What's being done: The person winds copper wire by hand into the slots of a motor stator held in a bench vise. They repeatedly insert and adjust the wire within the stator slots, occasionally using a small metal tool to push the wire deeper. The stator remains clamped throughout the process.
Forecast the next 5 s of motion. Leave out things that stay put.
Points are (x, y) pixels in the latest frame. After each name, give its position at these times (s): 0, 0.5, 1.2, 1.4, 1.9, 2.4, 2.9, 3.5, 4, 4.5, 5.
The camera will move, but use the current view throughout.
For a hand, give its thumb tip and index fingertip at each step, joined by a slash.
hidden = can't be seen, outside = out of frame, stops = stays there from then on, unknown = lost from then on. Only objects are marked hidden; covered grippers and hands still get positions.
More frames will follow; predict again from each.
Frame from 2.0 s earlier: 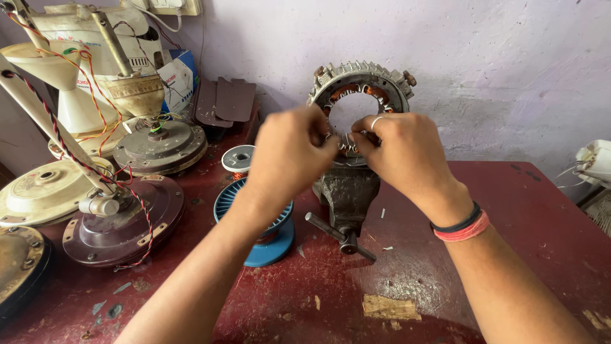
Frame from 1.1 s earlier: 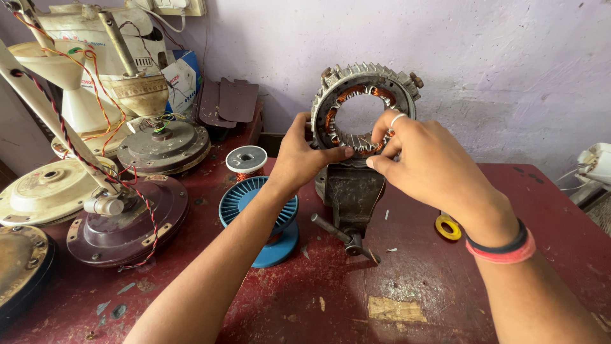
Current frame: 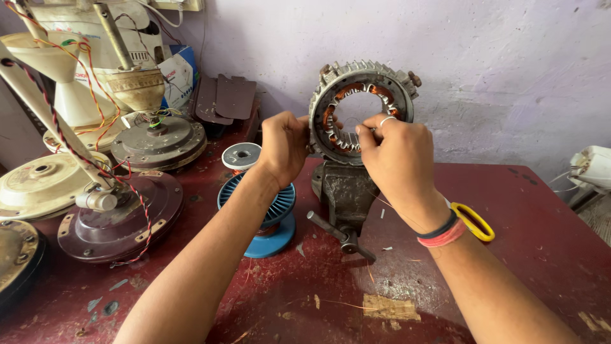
thin copper wire strand: (384, 202) (346, 134) (348, 145) (349, 145) (351, 145) (357, 151) (354, 150) (350, 147) (349, 142) (352, 149) (360, 162)
left hand: (299, 120)/(335, 119) (298, 97)/(338, 119) (304, 124)/(338, 120) (306, 138)/(340, 124) (338, 151)/(339, 130) (344, 147)/(340, 135) (345, 154)/(338, 133) (341, 153)/(338, 139) (334, 142)/(345, 141) (332, 148)/(344, 141) (319, 116)/(336, 120)
right hand: (359, 127)/(362, 128) (352, 126)/(356, 127) (351, 151)/(355, 140) (349, 153)/(355, 139) (351, 151)/(355, 137) (360, 161)/(368, 154) (361, 154)/(361, 147) (357, 149)/(359, 143) (359, 150)/(360, 143) (364, 155)/(362, 146) (358, 174)/(369, 168)

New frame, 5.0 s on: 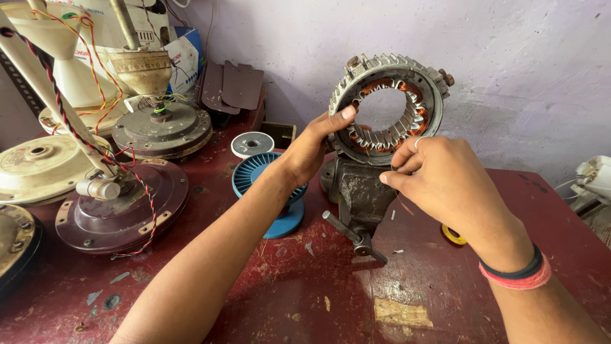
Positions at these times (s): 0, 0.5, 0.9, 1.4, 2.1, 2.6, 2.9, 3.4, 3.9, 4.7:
thin copper wire strand: (385, 162) (386, 157) (383, 162) (383, 162) (389, 170) (390, 179) (382, 191) (385, 191) (389, 192) (386, 200)
left hand: (347, 111)/(357, 117) (313, 86)/(361, 116) (319, 89)/(362, 121) (356, 149)/(359, 117) (370, 157)/(359, 119) (369, 156)/(359, 122) (368, 155)/(359, 123) (368, 146)/(358, 121) (371, 153)/(360, 119) (375, 154)/(375, 144)
right hand: (384, 175)/(396, 170) (392, 166)/(391, 161) (392, 179)/(392, 173) (398, 178)/(396, 173) (402, 191)/(393, 189) (407, 208)/(391, 211) (395, 178)/(395, 154) (390, 149)/(384, 143) (388, 155)/(388, 148) (466, 101)/(464, 83)

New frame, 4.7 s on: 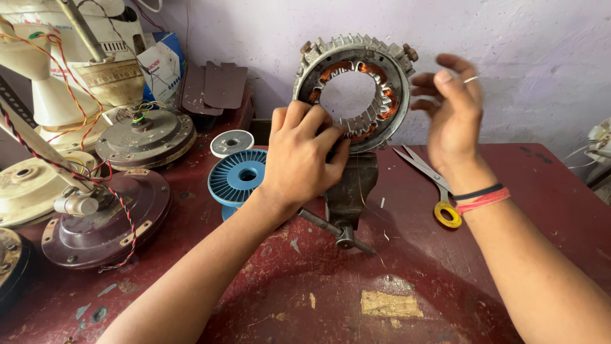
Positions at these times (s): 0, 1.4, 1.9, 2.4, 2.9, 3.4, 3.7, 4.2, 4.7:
thin copper wire strand: (361, 189) (362, 194) (363, 193) (363, 192) (361, 189) (364, 153) (366, 158) (368, 183) (367, 183)
left hand: (346, 141)/(345, 130) (350, 144)/(345, 139) (347, 147)/(340, 144) (348, 148)/(345, 143) (345, 149)/(327, 150) (374, 200)/(355, 199) (372, 214)/(363, 214) (307, 135)/(261, 79) (344, 140)/(328, 86)
right hand: (440, 76)/(441, 57) (367, 134)/(375, 98) (369, 135)/(375, 98) (368, 134)/(375, 99) (354, 137)/(363, 111) (361, 136)/(371, 99) (358, 135)/(370, 96) (358, 139)/(374, 87) (356, 136)/(374, 91)

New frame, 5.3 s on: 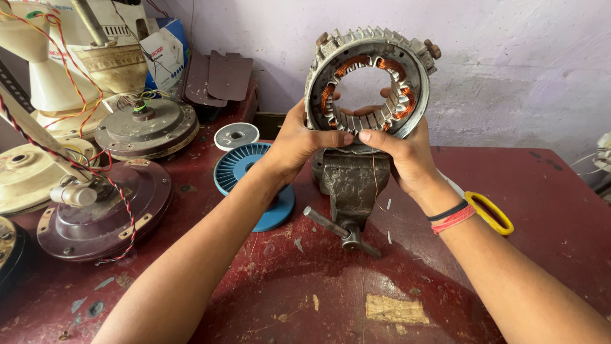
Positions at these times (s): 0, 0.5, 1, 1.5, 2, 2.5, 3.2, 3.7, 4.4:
left hand: (348, 140)/(339, 96) (348, 141)/(341, 103) (348, 140)/(342, 112) (349, 141)/(342, 109) (349, 140)/(344, 112) (350, 141)/(343, 104) (347, 137)/(338, 96) (350, 139)/(342, 106) (350, 139)/(343, 111)
right hand: (365, 136)/(384, 92) (366, 137)/(377, 101) (366, 139)/(370, 104) (368, 135)/(375, 110) (368, 135)/(372, 110) (370, 134)/(381, 108) (377, 138)/(383, 104) (375, 133)/(380, 103) (379, 212)/(381, 213)

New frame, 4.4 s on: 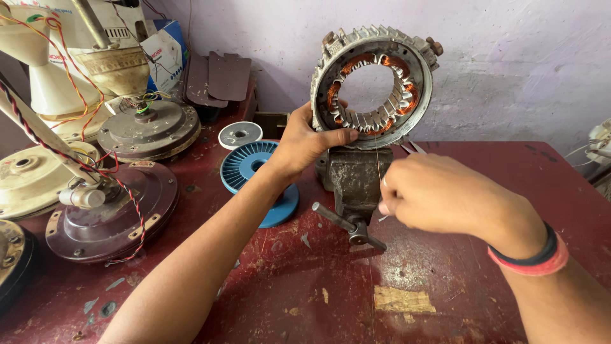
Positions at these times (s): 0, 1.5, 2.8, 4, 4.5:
thin copper wire strand: (379, 172) (334, 231) (350, 218) (341, 220) (339, 213)
right hand: (385, 207)/(387, 208) (371, 132)/(382, 101) (373, 134)/(380, 111) (381, 130)/(380, 109) (393, 148)/(389, 138)

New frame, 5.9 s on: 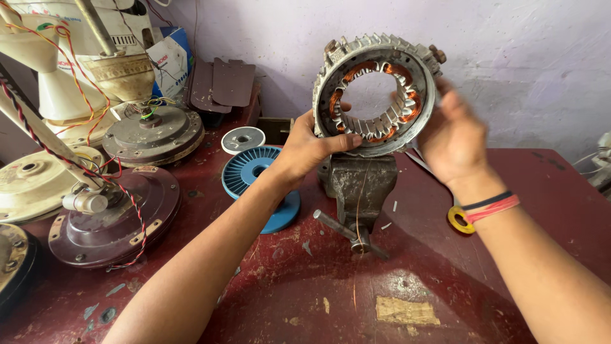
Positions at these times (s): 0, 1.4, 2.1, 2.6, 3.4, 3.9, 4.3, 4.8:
thin copper wire strand: (359, 205) (356, 203) (362, 178) (361, 169) (350, 204) (355, 209) (353, 215) (349, 200)
right hand: (452, 98)/(422, 79) (431, 90)/(440, 132) (345, 240)/(356, 239) (342, 217)/(346, 222) (388, 123)/(398, 142) (375, 129)/(374, 123) (371, 134)/(371, 122) (374, 135)/(367, 124)

